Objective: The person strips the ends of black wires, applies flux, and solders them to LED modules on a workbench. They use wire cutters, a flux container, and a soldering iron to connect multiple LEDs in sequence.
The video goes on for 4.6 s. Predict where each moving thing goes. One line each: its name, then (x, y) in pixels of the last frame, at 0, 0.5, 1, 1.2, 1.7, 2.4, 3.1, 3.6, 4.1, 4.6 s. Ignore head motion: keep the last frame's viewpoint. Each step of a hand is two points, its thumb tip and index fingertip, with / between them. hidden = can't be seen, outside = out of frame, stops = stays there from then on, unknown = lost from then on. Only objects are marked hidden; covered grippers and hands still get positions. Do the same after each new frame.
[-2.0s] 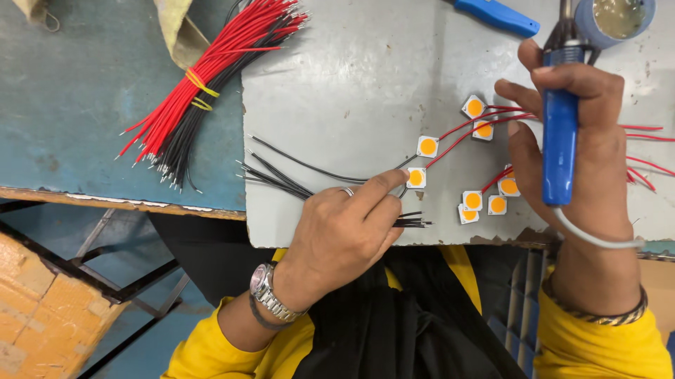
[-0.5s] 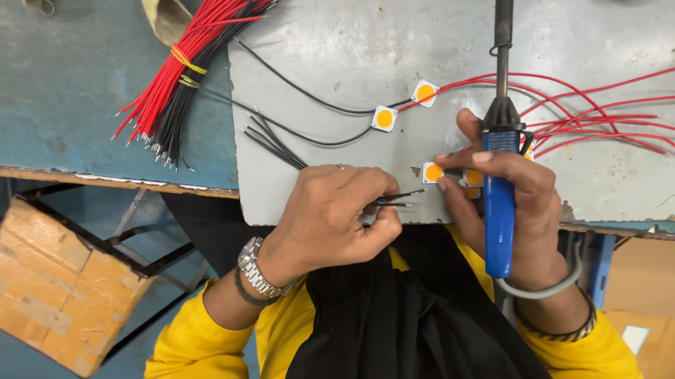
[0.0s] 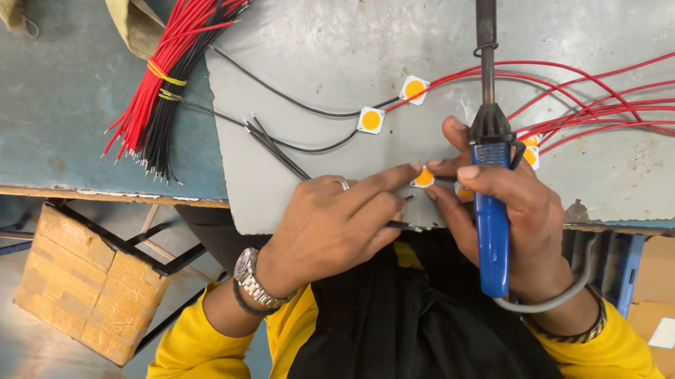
blue soldering iron: (490, 153) (635, 186) (586, 237) (572, 239) (627, 248) (569, 242) (581, 246) (577, 240) (608, 242) (636, 138)
small bunch of black wires: (312, 181) (313, 178) (312, 174) (314, 174) (314, 174) (313, 172) (315, 173) (315, 172) (316, 172) (292, 170)
yellow LED module: (423, 177) (425, 178) (428, 176) (428, 176) (428, 177) (429, 178) (430, 178) (430, 177) (430, 177) (416, 161)
left hand: (394, 225)/(386, 209) (394, 218)/(383, 206) (400, 217)/(388, 202) (400, 218)/(390, 202) (402, 218)/(393, 199) (404, 219)/(395, 197) (405, 223)/(398, 196) (405, 222)/(398, 195) (405, 222)/(400, 194) (386, 201)/(381, 182)
right hand: (430, 188)/(472, 167) (606, 236)/(645, 211) (619, 257)/(621, 233) (605, 257)/(598, 231) (650, 262)/(646, 246) (604, 267)/(602, 240) (622, 277)/(616, 247) (614, 270)/(609, 240) (674, 270)/(655, 249) (595, 202)/(624, 172)

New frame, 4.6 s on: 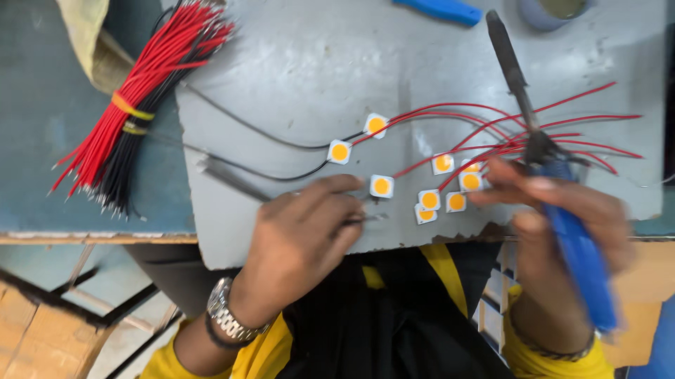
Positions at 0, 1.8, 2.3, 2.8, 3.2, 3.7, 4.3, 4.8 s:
blue soldering iron: (548, 163) hidden hidden outside outside outside outside hidden
small bunch of black wires: (266, 199) (273, 201) (272, 201) (265, 201) (236, 203) (241, 207) (257, 204) (274, 194)
yellow LED module: (382, 186) (376, 155) stops
yellow LED module: (443, 163) (386, 209) (381, 211) (374, 211) (344, 215) (350, 216) (365, 213) (385, 206)
left hand: (357, 225)/(352, 207) (360, 238)/(351, 232) (353, 236)/(346, 233) (342, 232)/(337, 232) (309, 224)/(307, 231) (309, 234)/(310, 235) (334, 235)/(324, 237) (359, 239)/(349, 233)

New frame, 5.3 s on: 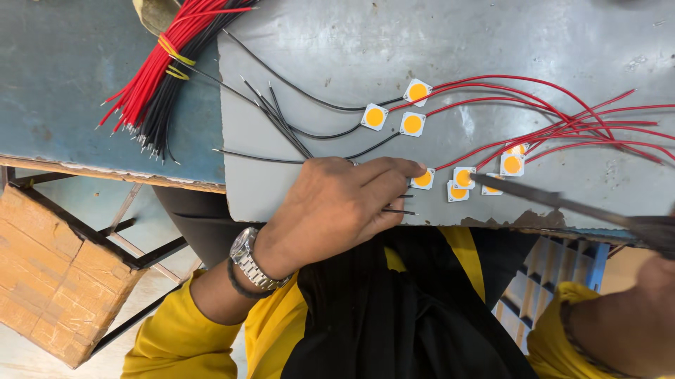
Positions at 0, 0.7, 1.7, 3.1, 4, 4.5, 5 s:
blue soldering iron: hidden (546, 239) (571, 244) (558, 177) (502, 176) (569, 185) (638, 260)
yellow LED module: (423, 178) (425, 178) (431, 176) (431, 145) (423, 148) stops
yellow LED module: (458, 193) (458, 193) (458, 193) (458, 193) (426, 176) stops
yellow LED module: (464, 178) (464, 178) (464, 178) (464, 178) (450, 162) stops
left hand: (400, 209)/(402, 185) (399, 217)/(392, 195) (402, 200)/(394, 194) (391, 175)/(402, 152) (399, 206)/(390, 196) (402, 208)/(408, 177) (399, 204)/(408, 174)

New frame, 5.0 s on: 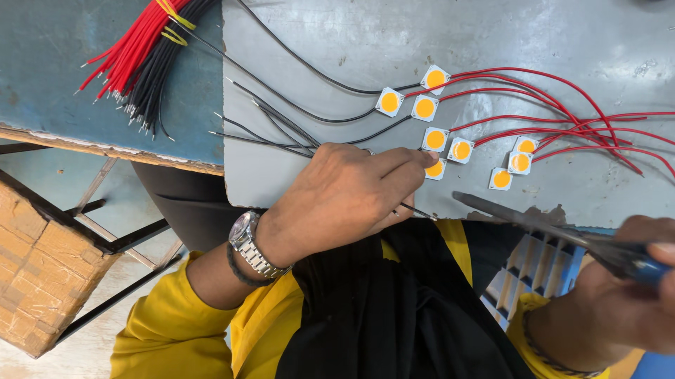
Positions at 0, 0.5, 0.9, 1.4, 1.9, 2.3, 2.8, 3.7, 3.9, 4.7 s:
blue soldering iron: (617, 257) (597, 250) (626, 264) (591, 239) (566, 237) (583, 247) (568, 242) (565, 240) (588, 247) (523, 129)
right hand: outside/(651, 264) (665, 270)/(636, 260) outside/(650, 282) (641, 269)/(620, 260) (627, 266)/(615, 253) (629, 264)/(618, 248) (605, 257)/(603, 240) (604, 263)/(596, 243) (633, 265)/(619, 245) (469, 175)/(505, 156)

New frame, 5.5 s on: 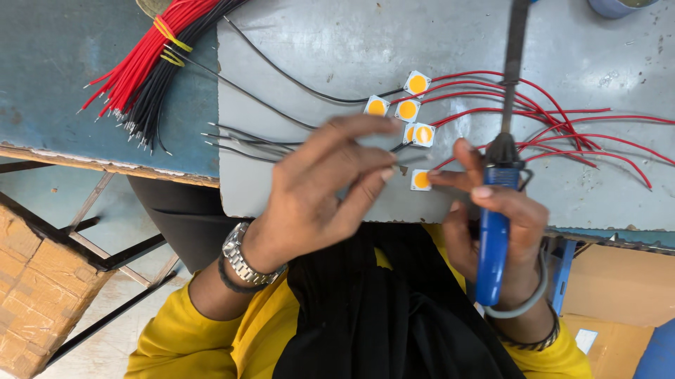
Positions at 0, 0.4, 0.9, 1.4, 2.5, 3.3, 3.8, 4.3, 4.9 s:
blue soldering iron: (502, 163) (495, 169) (524, 180) (610, 274) (579, 242) (570, 245) (547, 238) (575, 242) (622, 229)
small bunch of black wires: (290, 153) (312, 164) stops
left hand: (387, 171)/(390, 158) (397, 207)/(389, 199) (397, 206)/(384, 199) (391, 198)/(383, 198) (391, 198)/(384, 194) (394, 197)/(387, 193) stops
right hand: (459, 199)/(487, 192) (456, 204)/(474, 193) (481, 214)/(518, 207) (655, 288)/(621, 269) (604, 252)/(604, 240) (591, 257)/(592, 242) (586, 257)/(584, 245) (612, 260)/(605, 246) (654, 255)/(637, 242)

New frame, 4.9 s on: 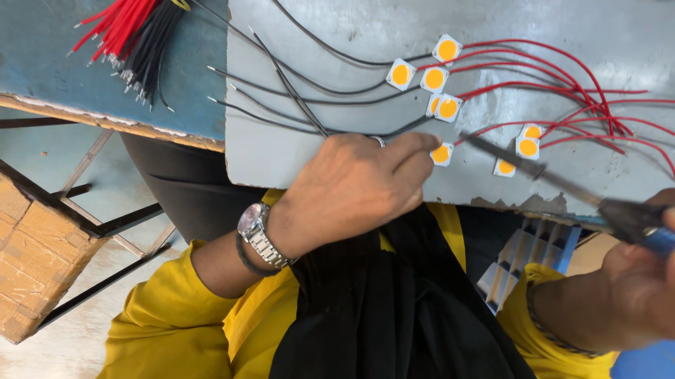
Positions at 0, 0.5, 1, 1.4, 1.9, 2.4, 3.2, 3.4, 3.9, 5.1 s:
blue soldering iron: (635, 222) (632, 139) (634, 133) (588, 151) (570, 165) (612, 174) (608, 237) (604, 237) (609, 253) hidden
small bunch of black wires: (326, 136) (292, 138) (284, 126) (342, 153) (370, 158) (366, 152) (368, 151) (370, 151) (369, 150) hidden
yellow LED module: (441, 154) (461, 117) (457, 101) stops
yellow LED module: (505, 166) (505, 166) (505, 166) (501, 167) (478, 175) (477, 174) (479, 173) (480, 173) (479, 173) (421, 107)
left hand: (412, 175)/(404, 165) (410, 134)/(410, 119) (415, 79)/(406, 76) (446, 187)/(448, 169) (456, 199)/(459, 186) (450, 194)/(451, 178) (448, 192)/(449, 182) (448, 192)/(450, 182) (452, 191)/(447, 186) (375, 113)/(356, 81)
right hand: (666, 249)/(649, 236) (618, 196)/(643, 152) (580, 171)/(610, 150) (526, 184)/(564, 180) (508, 192)/(545, 186) (552, 214)/(607, 201) (659, 257)/(652, 248) (652, 253)/(647, 239) (639, 272)/(639, 268) unknown

